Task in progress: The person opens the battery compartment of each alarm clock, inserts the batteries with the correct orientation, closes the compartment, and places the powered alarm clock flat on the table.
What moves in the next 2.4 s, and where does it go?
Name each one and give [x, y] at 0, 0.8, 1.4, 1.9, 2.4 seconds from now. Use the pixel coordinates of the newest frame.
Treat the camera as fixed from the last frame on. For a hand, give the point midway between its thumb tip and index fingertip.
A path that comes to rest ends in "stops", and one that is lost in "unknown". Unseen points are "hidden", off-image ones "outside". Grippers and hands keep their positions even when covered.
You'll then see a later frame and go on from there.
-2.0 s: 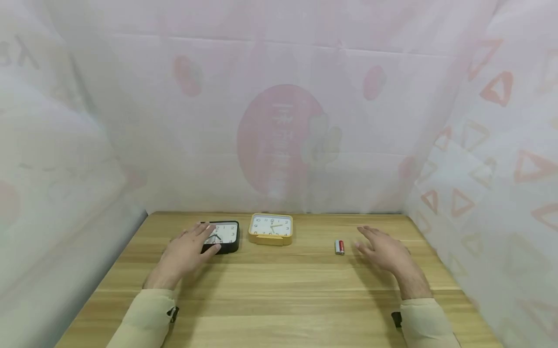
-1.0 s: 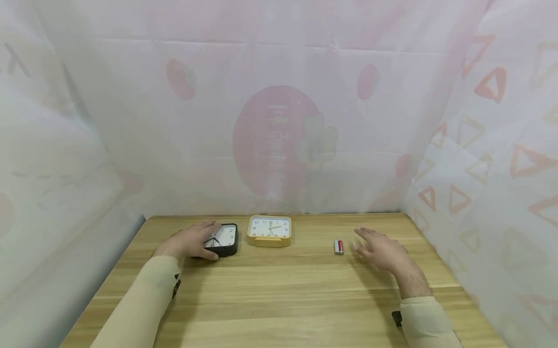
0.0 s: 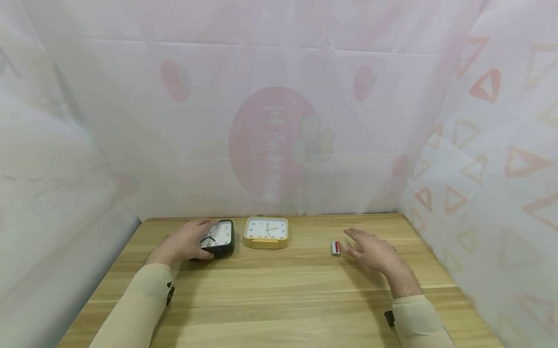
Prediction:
black alarm clock: [214, 238] [232, 237] [238, 240] [243, 240] [247, 242]
left hand: [209, 238] [227, 237] [232, 241] [236, 241] [240, 243]
right hand: [336, 239] [328, 239] [327, 239] [327, 238] [320, 237]

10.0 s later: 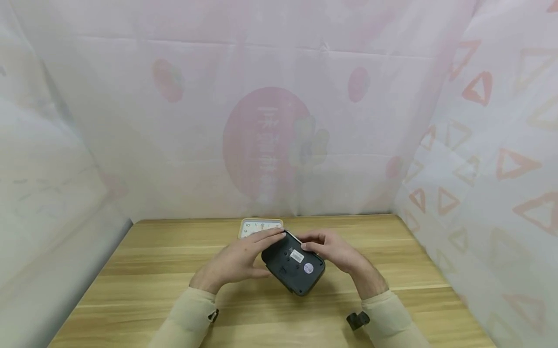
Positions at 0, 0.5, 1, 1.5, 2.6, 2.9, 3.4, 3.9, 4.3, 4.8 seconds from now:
black alarm clock: [293, 262] [295, 272] [289, 257] [286, 250] [286, 264] [287, 273] stops
black battery cover: [289, 264] [292, 274] [289, 260] [285, 252] [285, 266] [285, 273] [284, 274] [286, 271] [288, 265] [296, 249]
left hand: [272, 255] [276, 263] [272, 251] [269, 246] [272, 259] [271, 268] [270, 272] stops
right hand: [292, 242] [289, 247] [292, 237] [285, 244] [277, 257] [276, 265] [277, 265] [280, 270] [283, 263] [291, 248]

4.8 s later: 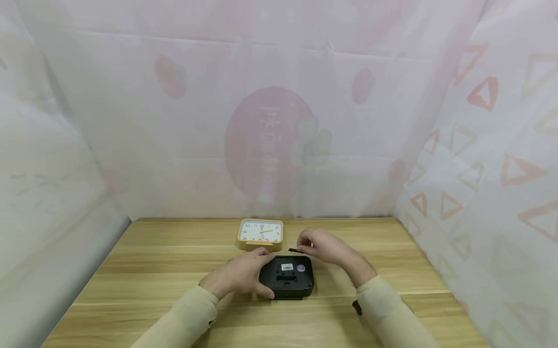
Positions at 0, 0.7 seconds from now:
black battery cover: [296, 250] [307, 244]

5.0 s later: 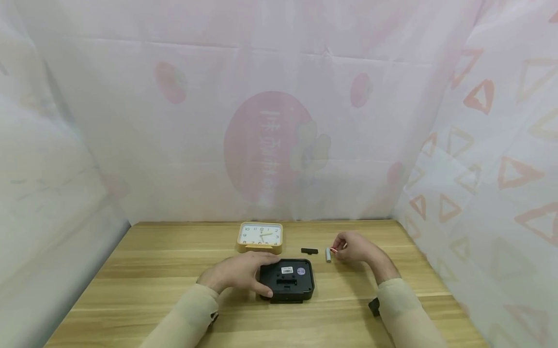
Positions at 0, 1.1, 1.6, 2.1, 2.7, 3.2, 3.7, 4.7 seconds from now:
red battery: [335, 250] [310, 257] [303, 263] [298, 271] [295, 281] [292, 281] stops
right hand: [328, 253] [302, 258] [295, 265] [291, 272] [290, 282] [286, 282] [279, 281] [288, 279]

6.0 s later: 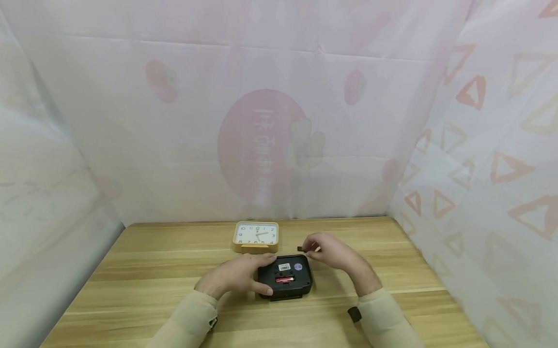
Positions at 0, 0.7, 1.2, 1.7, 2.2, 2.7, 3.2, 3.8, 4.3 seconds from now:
black battery cover: [304, 248] [305, 248] [308, 251] [312, 257] [314, 260] [314, 260] [315, 257] [314, 253] [305, 253]
right hand: [298, 254] [300, 251] [302, 255] [308, 260] [309, 263] [309, 262] [310, 258] [310, 255] [301, 256]

